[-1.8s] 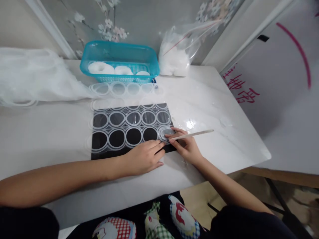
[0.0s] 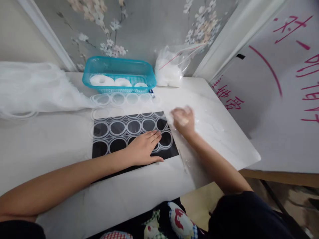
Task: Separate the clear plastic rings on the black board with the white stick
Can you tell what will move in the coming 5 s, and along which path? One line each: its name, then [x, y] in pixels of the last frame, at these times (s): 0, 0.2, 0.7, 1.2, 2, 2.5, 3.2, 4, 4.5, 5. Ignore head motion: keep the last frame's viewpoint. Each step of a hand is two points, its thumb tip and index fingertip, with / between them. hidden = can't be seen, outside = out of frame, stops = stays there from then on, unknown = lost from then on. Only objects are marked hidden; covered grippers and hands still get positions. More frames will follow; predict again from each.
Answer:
white stick: [181, 120] [187, 104] [166, 122] [167, 125] [185, 99] [150, 124] [150, 126] [136, 120] [136, 124] [137, 123]
left hand: [163, 160]/[160, 136] [160, 165]/[160, 138] [148, 166]/[149, 143] [147, 166]/[149, 143] [147, 174]/[150, 144] [137, 170]/[138, 144] [137, 168]/[139, 144] [124, 177]/[130, 148] [122, 179]/[130, 151] [122, 179]/[130, 152]
right hand: [180, 111]/[174, 112] [173, 105]/[168, 107] [149, 129]/[146, 131] [150, 131]/[148, 133] [166, 105]/[162, 106] [134, 133]/[133, 135] [134, 134]/[132, 135] [120, 135]/[119, 137] stops

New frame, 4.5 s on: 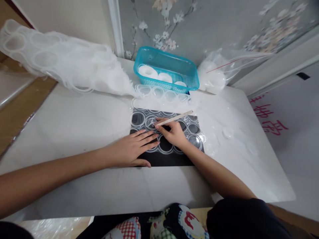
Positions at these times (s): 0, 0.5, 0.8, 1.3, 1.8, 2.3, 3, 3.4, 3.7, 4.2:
white stick: [174, 119] [175, 118] [165, 136] [158, 114] [157, 114] [245, 102] [211, 143] [209, 149] [222, 152] [243, 133]
clear plastic ring sheet: [164, 118] [164, 118] [163, 119] [161, 117] [160, 116] [163, 119] [164, 118] [168, 118] [170, 130] [171, 133]
left hand: [151, 167]/[159, 143] [151, 167]/[160, 144] [152, 170]/[160, 146] [150, 176]/[159, 144] [149, 173]/[158, 145] [148, 173]/[158, 147] [131, 153]/[123, 150] [132, 147]/[125, 153] [133, 167]/[127, 175] [142, 167]/[146, 154]
right hand: [156, 126]/[154, 127] [157, 126]/[154, 126] [156, 130]/[152, 131] [143, 122]/[141, 124] [141, 126]/[140, 129] [214, 95]/[212, 94] [197, 153]/[197, 158] [199, 163]/[198, 167] [211, 171]/[211, 176] [213, 145]/[211, 148]

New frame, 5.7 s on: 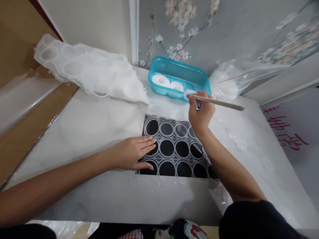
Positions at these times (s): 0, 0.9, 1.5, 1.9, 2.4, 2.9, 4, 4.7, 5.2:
white stick: [216, 102] [189, 134] [206, 131] [205, 133] [217, 136] [204, 142] [249, 127] [228, 108] [235, 100]
clear plastic ring sheet: [175, 140] [176, 139] [175, 139] [175, 139] [177, 140] [175, 140] [177, 136] [174, 138] [177, 126]
left hand: [154, 168]/[156, 146] [161, 171]/[170, 148] [174, 173]/[177, 150] [176, 168]/[180, 147] [186, 168]/[187, 149] [184, 174]/[191, 150] [194, 168]/[200, 149] [156, 100]/[153, 100] [159, 107]/[156, 102]
right hand: [183, 107]/[178, 109] [170, 135]/[167, 135] [187, 133]/[184, 134] [184, 135]/[180, 136] [201, 132]/[196, 132] [202, 130]/[196, 131] [240, 127]/[237, 126] [209, 117]/[211, 118] [215, 111]/[213, 110]

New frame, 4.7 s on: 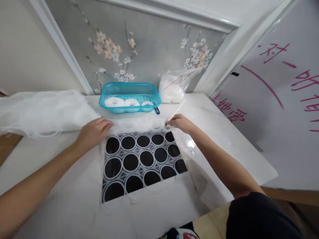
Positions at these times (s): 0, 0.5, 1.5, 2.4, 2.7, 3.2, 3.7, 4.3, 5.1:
white stick: [176, 111] [178, 104] [138, 154] [145, 172] [161, 125] [158, 154] [161, 179] [160, 164] [158, 152]
clear plastic ring sheet: [141, 153] [142, 140] [139, 147] [138, 149] [135, 149] [141, 146] stops
left hand: [112, 124]/[114, 125] [116, 130]/[115, 126] [122, 194]/[120, 179] [122, 193]/[121, 180] [120, 187]/[123, 178] [138, 192]/[137, 174] [140, 190]/[138, 172] [136, 178]/[135, 172] [138, 180]/[138, 171]
right hand: [166, 122]/[168, 123] [169, 116]/[168, 116] [122, 171]/[121, 173] [126, 180]/[120, 184] [141, 135]/[136, 139] [141, 167]/[140, 169] [143, 171]/[139, 175] [142, 166]/[139, 170] [142, 166]/[140, 168]

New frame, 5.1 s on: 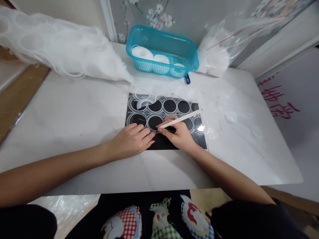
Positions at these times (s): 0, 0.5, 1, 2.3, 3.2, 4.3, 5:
white stick: [180, 119] [179, 122] [171, 148] [197, 124] [232, 119] [201, 142] [232, 125]
left hand: [154, 140]/[154, 132] [153, 140]/[154, 133] [155, 143]/[155, 135] [166, 154]/[165, 139] [169, 154]/[171, 139] [176, 148]/[182, 128] [191, 148]/[193, 127]
right hand: [159, 128]/[157, 130] [159, 128]/[156, 129] [164, 122]/[160, 125] [173, 128]/[172, 128] [203, 117]/[199, 119] [185, 132]/[179, 129] [204, 124]/[201, 126]

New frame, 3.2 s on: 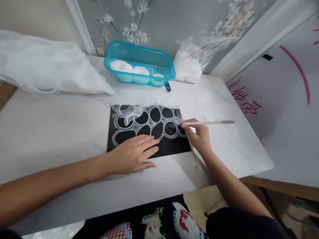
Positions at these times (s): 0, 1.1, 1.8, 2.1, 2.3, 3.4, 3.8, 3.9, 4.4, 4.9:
white stick: [208, 123] [185, 147] [210, 127] [208, 127] [206, 128] [202, 108] [200, 110] [200, 110] [201, 110] [271, 90]
left hand: [156, 164]/[158, 147] [164, 156]/[168, 135] [177, 154]/[178, 133] [177, 152]/[179, 132] [177, 152]/[178, 132] [175, 138]/[175, 121] stops
right hand: [184, 122]/[182, 125] [171, 138]/[165, 137] [187, 129]/[185, 130] [186, 128]/[184, 130] [185, 129]/[183, 130] [183, 111]/[181, 113] [181, 113]/[179, 115] [181, 113]/[179, 115] [182, 113]/[179, 115] [227, 91]/[217, 93]

